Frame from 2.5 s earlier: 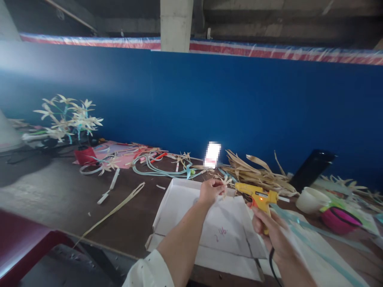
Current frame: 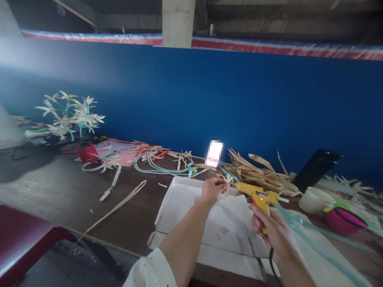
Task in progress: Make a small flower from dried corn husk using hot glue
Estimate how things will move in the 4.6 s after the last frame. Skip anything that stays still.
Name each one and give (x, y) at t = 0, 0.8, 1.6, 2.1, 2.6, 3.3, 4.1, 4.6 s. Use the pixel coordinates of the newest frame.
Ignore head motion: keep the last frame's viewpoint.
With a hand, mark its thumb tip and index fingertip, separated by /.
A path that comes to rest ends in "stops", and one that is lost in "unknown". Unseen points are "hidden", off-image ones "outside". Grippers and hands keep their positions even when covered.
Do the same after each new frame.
yellow hot glue gun: (259, 196) (259, 196) (293, 206) (300, 218) (309, 233) stops
right hand: (251, 204)/(255, 216) (251, 204)/(254, 215) (285, 209)/(288, 216) unknown

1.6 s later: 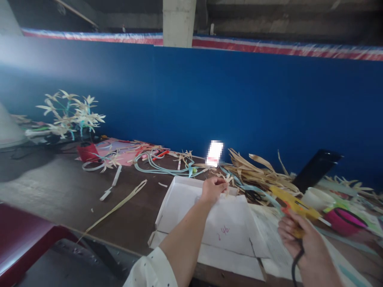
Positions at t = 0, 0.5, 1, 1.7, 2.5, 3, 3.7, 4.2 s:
yellow hot glue gun: (293, 206) (301, 219) (310, 234) stops

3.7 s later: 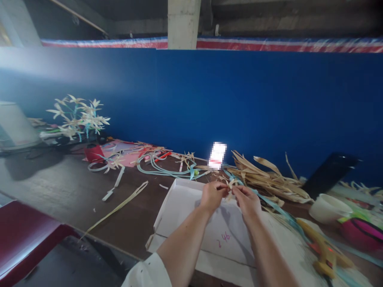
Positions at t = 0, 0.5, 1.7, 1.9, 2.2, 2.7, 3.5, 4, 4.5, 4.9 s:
right hand: (232, 187)/(231, 189) (232, 186)/(230, 186) (233, 186)/(233, 190) (233, 186)/(233, 189) (233, 186)/(232, 188) (232, 186)/(232, 189) (231, 185)/(230, 184) (233, 185)/(232, 184) (234, 187)/(232, 182) (239, 182)/(237, 183)

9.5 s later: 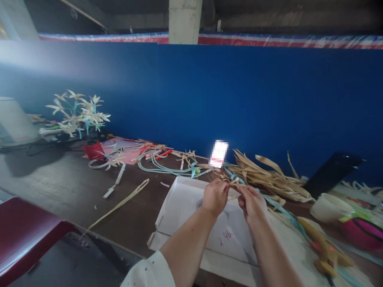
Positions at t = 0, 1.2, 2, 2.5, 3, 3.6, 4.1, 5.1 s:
left hand: (228, 185)/(229, 190) (225, 184)/(227, 185) (226, 185)/(228, 184) (230, 183)/(228, 182) (229, 185)/(230, 184) (230, 187)/(232, 186) (231, 187)/(233, 181) (234, 186)/(234, 185)
right hand: (237, 184)/(239, 188) (235, 184)/(236, 183) (231, 185)/(232, 183) (232, 185)/(233, 185) (243, 180)/(239, 185) (238, 182)/(241, 188) stops

